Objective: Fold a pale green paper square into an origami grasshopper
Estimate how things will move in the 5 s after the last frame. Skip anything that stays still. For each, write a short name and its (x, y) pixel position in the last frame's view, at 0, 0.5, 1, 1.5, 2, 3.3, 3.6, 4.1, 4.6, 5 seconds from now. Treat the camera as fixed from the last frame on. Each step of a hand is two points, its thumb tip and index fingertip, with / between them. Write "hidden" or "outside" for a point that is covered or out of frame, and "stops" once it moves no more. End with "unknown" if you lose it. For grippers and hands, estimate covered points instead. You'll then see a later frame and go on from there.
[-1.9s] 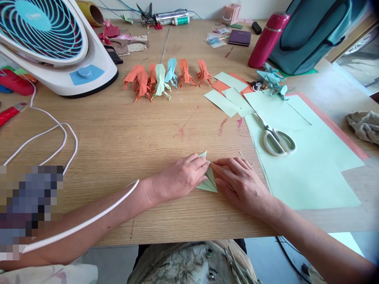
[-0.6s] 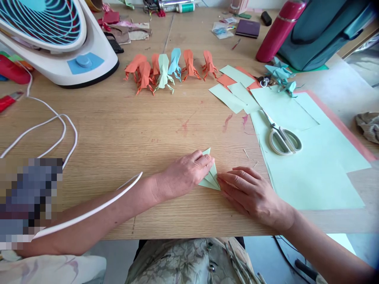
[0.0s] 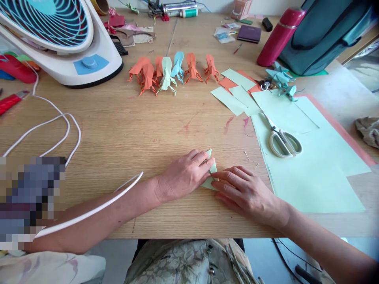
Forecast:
pale green folded origami paper: (210, 170) (205, 164) (203, 155) (204, 159) (204, 157) stops
left hand: (211, 172)/(213, 162) (211, 186)/(210, 161) (204, 168)/(208, 164) (199, 165)/(203, 166) (201, 168)/(199, 170) (200, 160)/(202, 163) (200, 161)/(205, 162) (200, 182)/(215, 169) (201, 185)/(215, 169) (203, 189)/(215, 168)
right hand: (222, 191)/(215, 187) (224, 169)/(212, 165) (216, 170)/(211, 167) (217, 170)/(213, 172) (218, 169)/(214, 171) (219, 167)/(215, 171) (217, 166)/(215, 170) (231, 166)/(222, 166) (234, 170)/(221, 170) (235, 173)/(222, 171)

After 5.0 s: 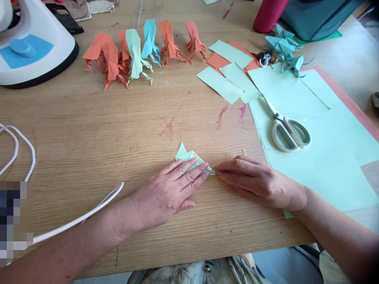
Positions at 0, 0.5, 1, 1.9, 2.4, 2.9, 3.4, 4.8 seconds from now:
left hand: (196, 201)/(209, 176) (207, 218)/(210, 174) (210, 219)/(211, 173) (209, 220)/(209, 171) (208, 218)/(208, 170) (198, 210)/(204, 167) (190, 203)/(198, 163) (180, 182)/(192, 170)
right hand: (232, 182)/(216, 180) (232, 184)/(216, 181) (232, 186)/(216, 178) (228, 185)/(214, 178) (225, 190)/(220, 186) (221, 196)/(209, 184) (219, 197)/(203, 188) (218, 196)/(205, 189)

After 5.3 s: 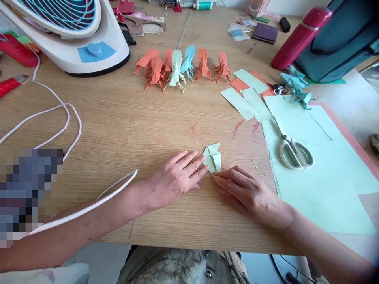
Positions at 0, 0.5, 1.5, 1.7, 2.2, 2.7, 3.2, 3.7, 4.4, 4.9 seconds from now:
pale green folded origami paper: (213, 159) (212, 160) (212, 160) (213, 159) (213, 162) (218, 163) (216, 146) stops
left hand: (199, 184)/(209, 168) (199, 191)/(210, 172) (200, 198)/(210, 173) (202, 199)/(210, 173) (203, 190)/(209, 171) (212, 161)/(207, 156) (214, 145)/(213, 137) (222, 155)/(216, 145) (223, 156)/(210, 151) (224, 157)/(210, 154)
right hand: (224, 190)/(212, 182) (228, 184)/(216, 177) (229, 195)/(219, 187) (229, 195)/(219, 190) (226, 197)/(216, 191) (231, 183)/(223, 181) (223, 144)/(225, 146) (220, 153)/(222, 149) (212, 163)/(214, 163) (207, 166)/(211, 170)

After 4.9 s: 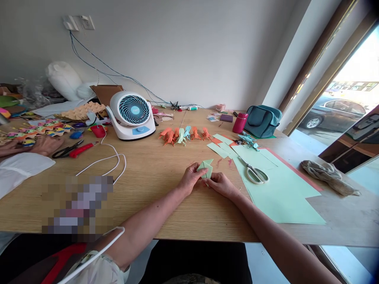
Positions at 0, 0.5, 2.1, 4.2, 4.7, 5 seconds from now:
pale green folded origami paper: (206, 169) (205, 169) (206, 174) (206, 179) (205, 173) (206, 172)
right hand: (203, 181)/(207, 187) (204, 182)/(207, 190) (202, 181)/(211, 186) (203, 180)/(207, 186) (202, 177)/(211, 183) (202, 175)/(214, 181)

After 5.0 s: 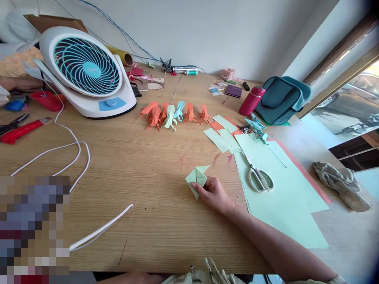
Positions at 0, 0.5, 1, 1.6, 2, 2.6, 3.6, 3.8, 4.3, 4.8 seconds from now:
pale green folded origami paper: (197, 180) (200, 177) (198, 176) (197, 176) (195, 172) (194, 184) (192, 184) (192, 190) (194, 193) (195, 189)
right hand: (191, 185)/(206, 192) (195, 181)/(203, 193) (191, 180)/(206, 189) (192, 179)/(205, 190) (201, 173)/(202, 184) (202, 178)/(201, 179) (198, 178)/(198, 176) (198, 185)/(195, 180) (202, 189)/(199, 191) (206, 199)/(200, 199)

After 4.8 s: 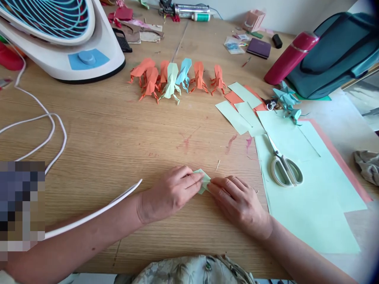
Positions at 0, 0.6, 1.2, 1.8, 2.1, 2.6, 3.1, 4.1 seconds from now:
left hand: (197, 188)/(204, 185) (198, 193)/(205, 187) (196, 193)/(202, 190) (203, 186)/(201, 191) (201, 184)/(200, 189) (200, 185)/(199, 187) (202, 183)/(201, 186) (187, 184)/(200, 188)
right hand: (216, 193)/(209, 192) (219, 199)/(210, 196) (219, 197)/(213, 197) (218, 191)/(215, 194) (219, 188)/(217, 192) (218, 182)/(217, 186) (218, 180)/(218, 184) (217, 179)/(219, 184)

